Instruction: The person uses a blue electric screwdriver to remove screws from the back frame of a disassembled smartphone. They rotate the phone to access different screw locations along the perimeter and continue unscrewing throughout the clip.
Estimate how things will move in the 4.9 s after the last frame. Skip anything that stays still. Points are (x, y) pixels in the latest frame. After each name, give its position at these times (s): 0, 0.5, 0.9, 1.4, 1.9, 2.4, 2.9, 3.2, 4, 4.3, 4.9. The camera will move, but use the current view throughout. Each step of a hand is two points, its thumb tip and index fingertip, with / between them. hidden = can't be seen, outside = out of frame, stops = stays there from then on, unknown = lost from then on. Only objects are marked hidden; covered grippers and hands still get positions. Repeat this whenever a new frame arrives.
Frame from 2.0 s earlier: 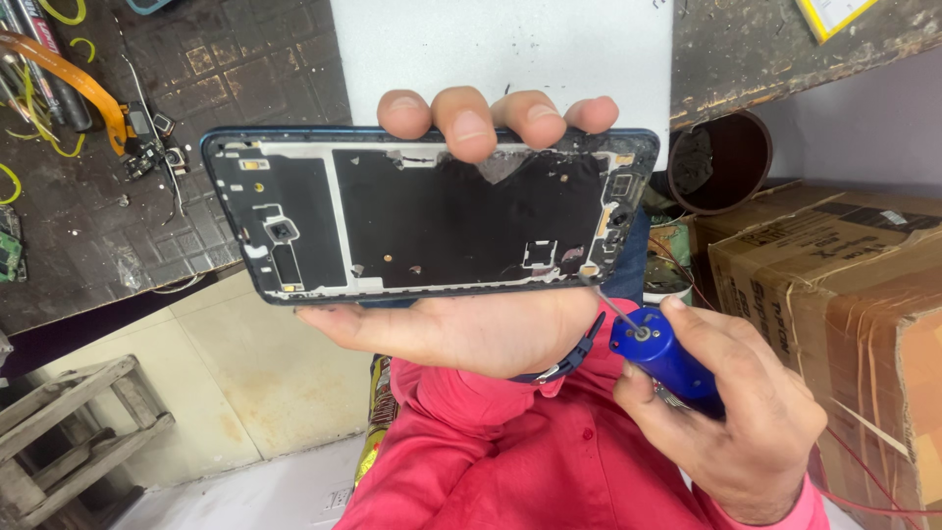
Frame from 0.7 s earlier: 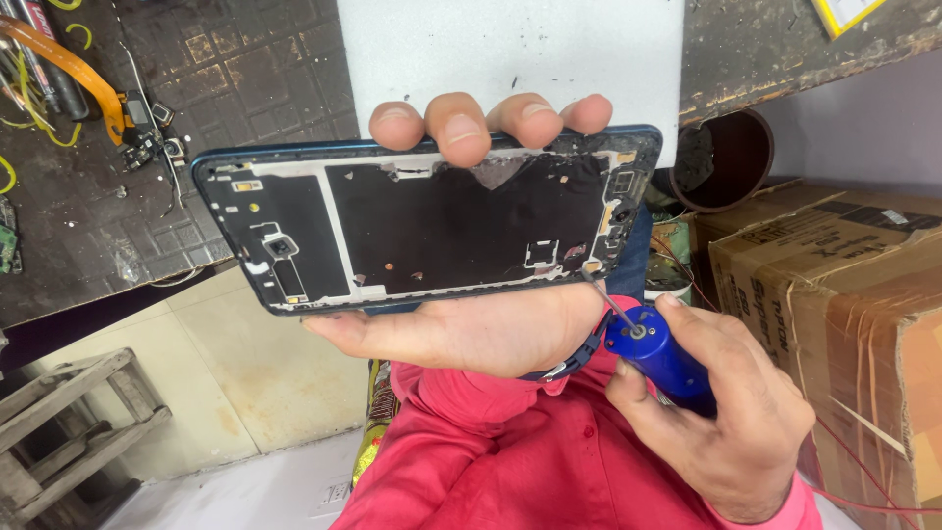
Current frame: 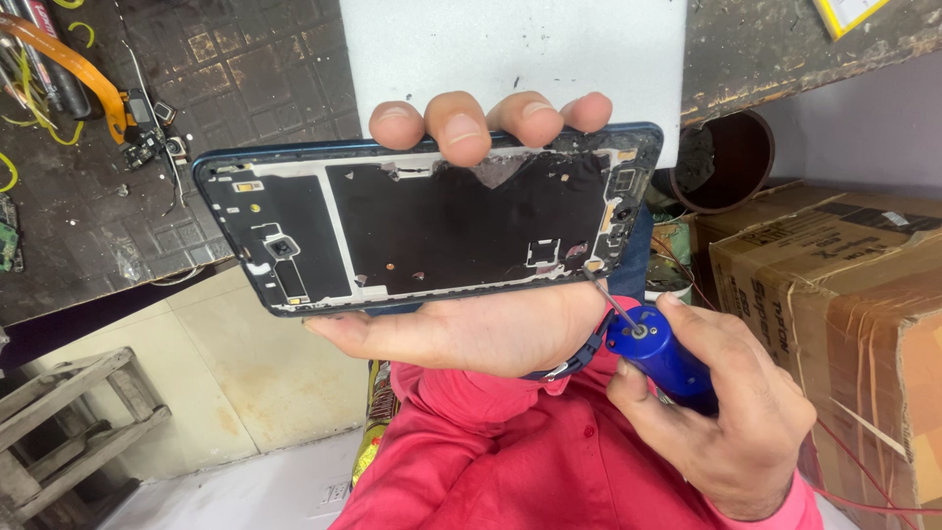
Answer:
disassembled smartphone frame: (430, 219) (435, 219) (429, 218) (432, 219) (430, 221) (432, 228) (438, 218) (448, 214) (463, 204) (468, 205) (458, 192)
blue electric screwdriver: (662, 358) (659, 355) (655, 356) (653, 356) (652, 351) (651, 349) (646, 350) (648, 353) (650, 347) (650, 338) (657, 333)
left hand: (298, 323)/(420, 165) (304, 322)/(425, 165) (297, 320)/(418, 169) (307, 329)/(421, 167) (310, 324)/(420, 166) (312, 329)/(412, 166) (315, 321)/(423, 150) (314, 314)/(449, 156) (319, 287)/(470, 142) (335, 288)/(456, 120) (309, 261)/(464, 81)
right hand: (625, 352)/(677, 308) (620, 353)/(671, 305) (622, 353)/(671, 303) (621, 354)/(667, 306) (619, 354)/(667, 295) (618, 352)/(662, 295) (614, 353)/(655, 297) (614, 356)/(654, 298) (617, 350)/(657, 294) (623, 333)/(655, 280) (627, 327)/(659, 274)

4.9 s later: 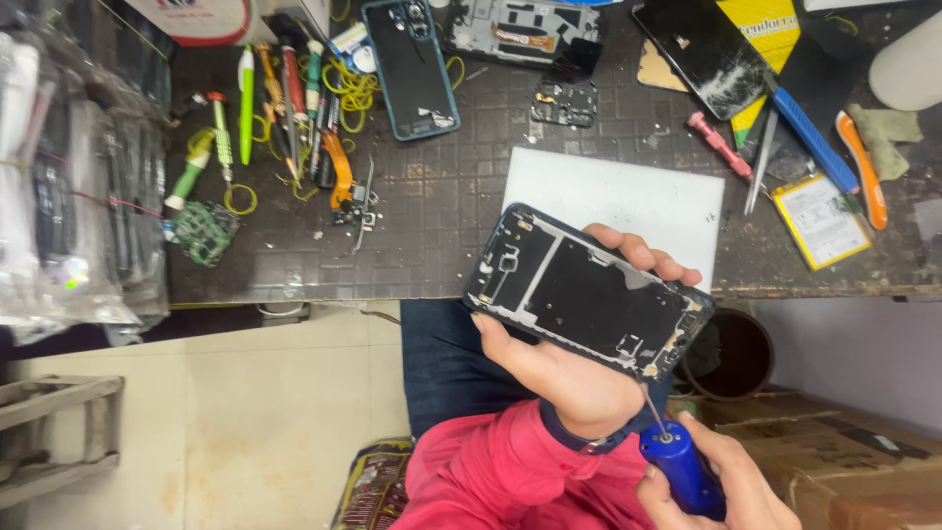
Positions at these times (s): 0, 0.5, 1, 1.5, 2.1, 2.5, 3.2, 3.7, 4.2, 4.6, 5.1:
disassembled smartphone frame: (587, 290) (579, 266) (574, 253) (605, 264) (629, 288) stops
blue electric screwdriver: (681, 464) (706, 485) (693, 479) (744, 474) (784, 426) (775, 421) (766, 426) (761, 427) (757, 430) stops
left hand: (467, 305)/(613, 231) (475, 259)/(629, 235) (476, 249)/(631, 225) (511, 232)/(667, 255) (550, 229)/(686, 278) (562, 231)/(686, 294) (564, 231)/(687, 297) (559, 230)/(682, 292) stops
right hand: (654, 453)/(689, 412) (678, 482)/(716, 439) (662, 476)/(703, 443) (712, 460)/(764, 436) (773, 426)/(801, 412) (770, 424)/(786, 399) (758, 431)/(776, 403) (755, 434)/(772, 403) (752, 434)/(766, 402) (746, 440)/(768, 406) (746, 440)/(768, 406)

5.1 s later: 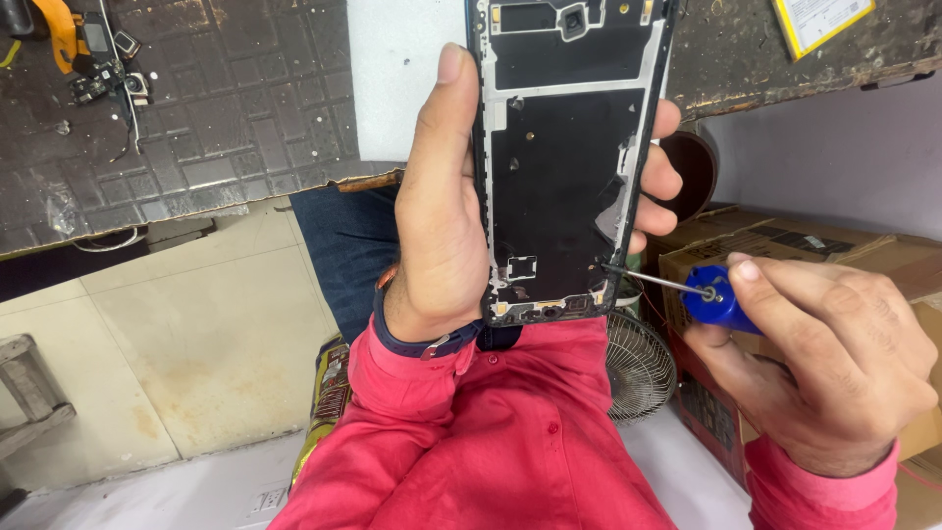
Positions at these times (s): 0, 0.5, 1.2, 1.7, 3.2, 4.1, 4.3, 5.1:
disassembled smartphone frame: (565, 138) (558, 135) (555, 130) (552, 127) (547, 127) (544, 128) (546, 126) (534, 121)
blue electric screwdriver: (723, 300) (721, 303) (722, 306) (724, 305) (720, 312) (719, 318) stops
left hand: (432, 58)/(632, 134) (423, 54)/(624, 125) (419, 48)/(623, 118) (416, 50)/(619, 112) (405, 52)/(617, 113) stops
right hand: (707, 305)/(740, 268) (703, 310)/(739, 272) (701, 312)/(740, 273) (704, 311)/(743, 272) (702, 319)/(738, 278) (693, 325)/(738, 281) stops

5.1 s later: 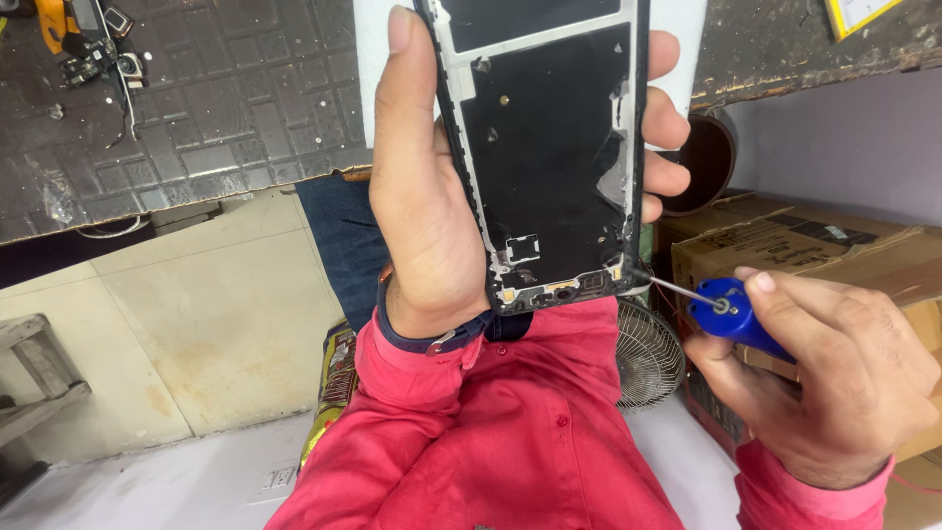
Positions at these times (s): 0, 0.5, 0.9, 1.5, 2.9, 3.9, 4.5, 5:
disassembled smartphone frame: (547, 103) (539, 99) (528, 92) (510, 93) (482, 91) (635, 174) (669, 196) (660, 191)
blue electric screwdriver: (737, 317) (738, 318) (738, 320) (740, 319) (740, 312) (850, 324) (895, 263) (861, 268)
right hand: (713, 315)/(761, 281) (719, 311)/(766, 281) (721, 311)/(767, 286) (713, 312)/(769, 285) (706, 310)/(771, 284) (806, 328)/(898, 304) (859, 261)/outside (827, 264)/(904, 235)

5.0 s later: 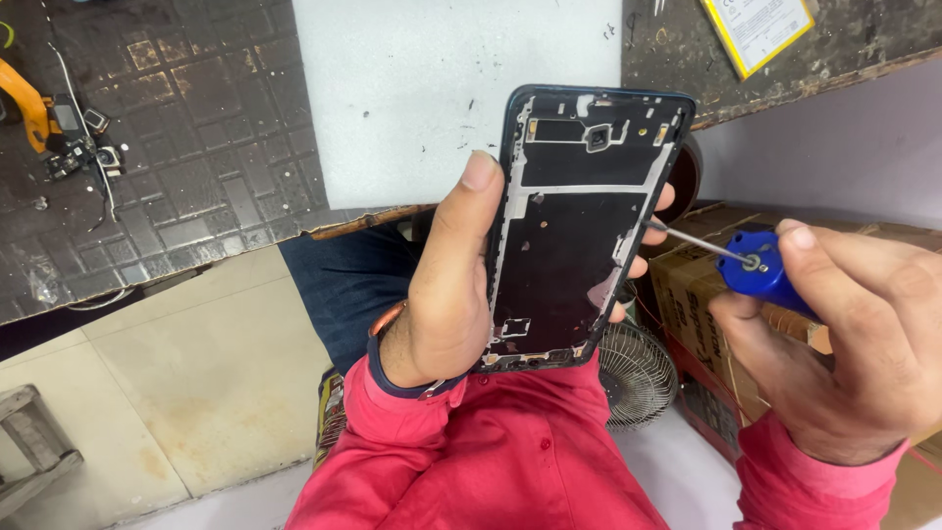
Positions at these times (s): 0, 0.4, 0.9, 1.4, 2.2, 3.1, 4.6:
disassembled smartphone frame: (574, 228) (571, 228) (568, 225) (570, 222) (563, 217) stops
blue electric screwdriver: (768, 272) (759, 277) (752, 284) (746, 290) (696, 315) (732, 293) (728, 304)
left hand: (473, 147)/(625, 167) (475, 156)/(624, 160) (466, 145)/(623, 167) (464, 141)/(623, 165) (454, 143)/(614, 153) (450, 134)/(617, 153) (467, 137)/(620, 165)
right hand: (745, 271)/(792, 243) (732, 279)/(778, 249) (720, 293)/(771, 257) (717, 295)/(764, 257) (684, 311)/(713, 278) (710, 296)/(753, 265) (700, 306)/(746, 266)

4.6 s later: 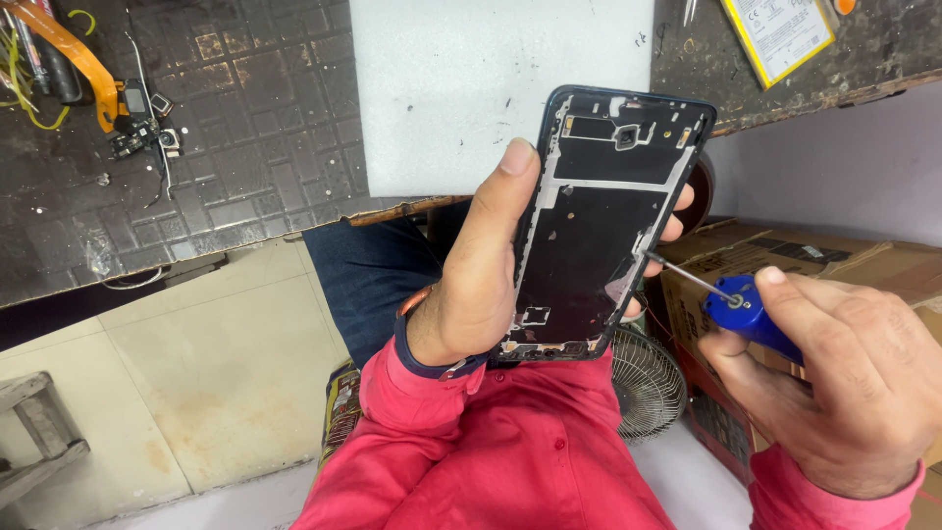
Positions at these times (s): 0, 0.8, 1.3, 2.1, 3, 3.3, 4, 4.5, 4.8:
disassembled smartphone frame: (595, 224) (595, 222) (592, 221) (592, 224) (594, 217) (578, 203) (659, 303) (751, 376) (731, 378)
blue electric screwdriver: (752, 314) (750, 314) (744, 316) (743, 316) (737, 324) (802, 336) (925, 384) (920, 442) outside
left hand: (511, 139)/(655, 174) (508, 135)/(655, 171) (506, 134)/(651, 165) (504, 138)/(650, 162) (496, 130)/(648, 158) (450, 119)/(636, 137) (622, 241)/(707, 316) (737, 381)/(665, 385) (609, 159)/(741, 326)
right hand: (723, 315)/(772, 277) (722, 316)/(768, 277) (717, 317)/(764, 277) (720, 315)/(759, 279) (714, 322)/(751, 287) (751, 338)/(829, 292) (826, 351)/(889, 340) (767, 385)/(844, 385) (876, 388)/outside

